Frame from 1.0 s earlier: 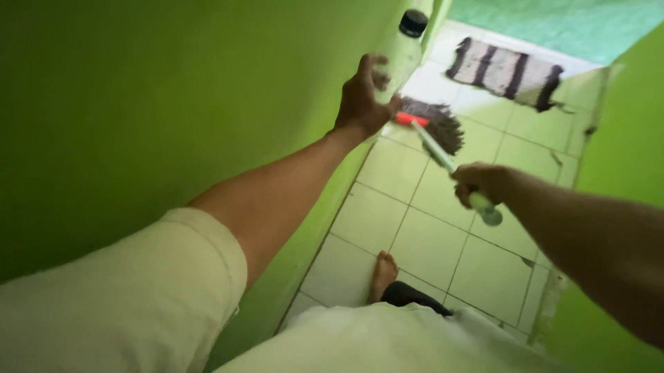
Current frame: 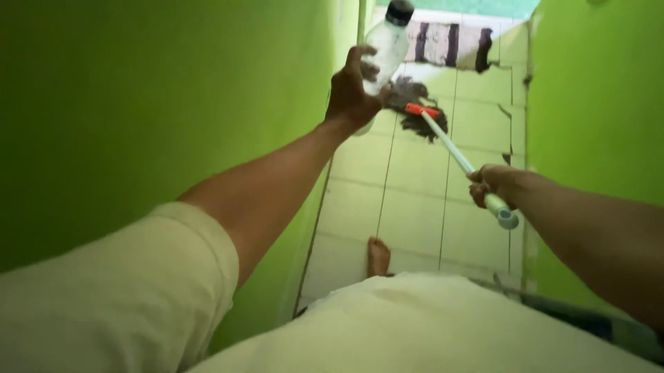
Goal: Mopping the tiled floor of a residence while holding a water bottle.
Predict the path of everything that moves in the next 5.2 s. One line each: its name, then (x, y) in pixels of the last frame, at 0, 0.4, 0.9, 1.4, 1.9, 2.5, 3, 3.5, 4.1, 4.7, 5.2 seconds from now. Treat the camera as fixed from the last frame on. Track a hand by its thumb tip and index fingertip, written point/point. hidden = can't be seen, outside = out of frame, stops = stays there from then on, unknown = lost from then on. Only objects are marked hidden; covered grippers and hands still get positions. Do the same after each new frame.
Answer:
clear plastic bottle with black cap: (381, 64) (379, 144) (414, 253) (393, 256) (374, 138) (341, 144) (320, 255) (267, 364) (218, 356) (239, 245) (260, 224)
string mop with red clamp and pale handle: (441, 137) (457, 208) (479, 274) (476, 279) (485, 206) (462, 207) (430, 273) (375, 338) (360, 300) (363, 233) (380, 226)
left hand: (390, 87)/(373, 52) (389, 165)/(373, 131) (422, 275)/(404, 240) (404, 277)/(386, 244) (384, 163)/(368, 129) (353, 169)/(333, 136) (334, 279)/(308, 246) outside/(256, 352) outside/(200, 347) (260, 268)/(222, 240) (279, 248)/(240, 218)
right hand: (470, 174)/(474, 182) (475, 241)/(477, 250) (494, 323)/(494, 332) (487, 316)/(495, 328) (481, 258)/(486, 262) (487, 261)/(482, 256) (449, 344)/(443, 342) outside outside/(391, 362) (399, 283)/(394, 277) (416, 256)/(411, 250)

